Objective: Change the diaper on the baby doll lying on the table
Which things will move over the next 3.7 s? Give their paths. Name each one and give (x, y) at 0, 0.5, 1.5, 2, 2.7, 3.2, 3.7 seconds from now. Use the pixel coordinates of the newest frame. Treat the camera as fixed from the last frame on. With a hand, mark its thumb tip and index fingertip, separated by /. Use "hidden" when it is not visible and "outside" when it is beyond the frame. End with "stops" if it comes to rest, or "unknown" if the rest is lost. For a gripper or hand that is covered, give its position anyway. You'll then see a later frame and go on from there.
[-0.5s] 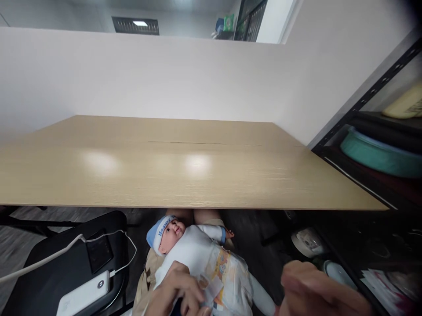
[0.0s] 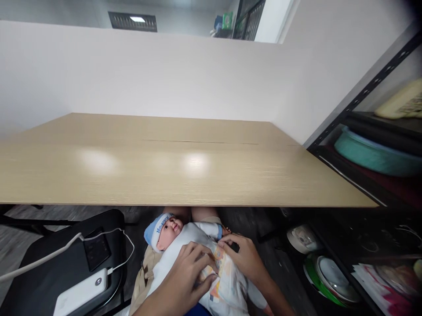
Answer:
baby doll in white outfit: (206, 263) (200, 271) (201, 262) (192, 259) (185, 259) stops
white diaper with orange print: (226, 283) (221, 289) hidden hidden (208, 235) (205, 236) hidden
left hand: (214, 275)/(218, 273) outside (240, 279)/(235, 252) (239, 284)/(238, 254) (227, 285)/(229, 275) (227, 280)/(226, 273) (229, 277)/(225, 271)
right hand: (222, 241)/(218, 246) (209, 255)/(200, 248) unknown

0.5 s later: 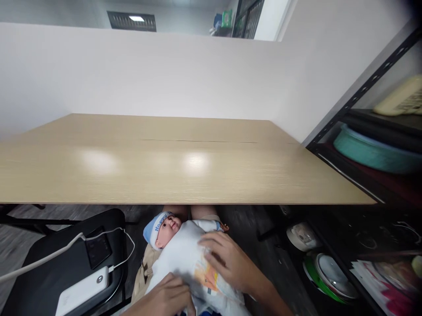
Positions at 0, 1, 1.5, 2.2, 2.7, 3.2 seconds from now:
baby doll in white outfit: (198, 268) (199, 259) (190, 257) (184, 257) stops
white diaper with orange print: (219, 285) hidden hidden (206, 233) (204, 235) hidden
left hand: outside (238, 276)/(234, 249) (236, 280)/(236, 251) (225, 282)/(227, 273) (225, 277)/(224, 270) (227, 274)/(223, 269)

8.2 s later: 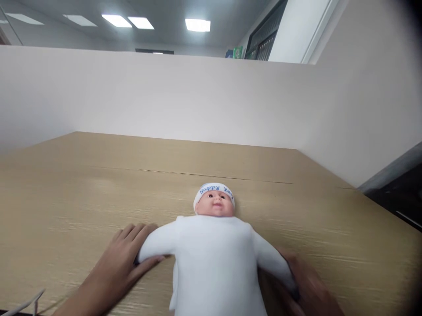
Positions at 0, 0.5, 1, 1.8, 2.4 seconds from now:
baby doll in white outfit: (216, 285) (205, 208) (207, 183) (207, 172) (206, 172)
left hand: (160, 255)/(160, 231) (177, 192)/(169, 187) (181, 174)/(174, 169) (181, 166)/(174, 159) (168, 168)/(167, 163)
right hand: (272, 273)/(265, 252) (237, 200)/(238, 197) (230, 177)/(233, 175) (228, 169)/(231, 165) (236, 174)/(236, 168)

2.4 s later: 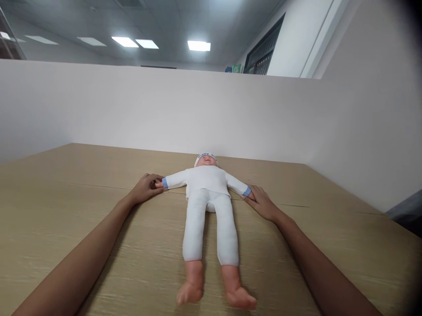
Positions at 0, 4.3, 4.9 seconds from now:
left hand: (166, 188)/(165, 180) outside (194, 265)/(241, 272)
right hand: (242, 195)/(242, 187) outside outside

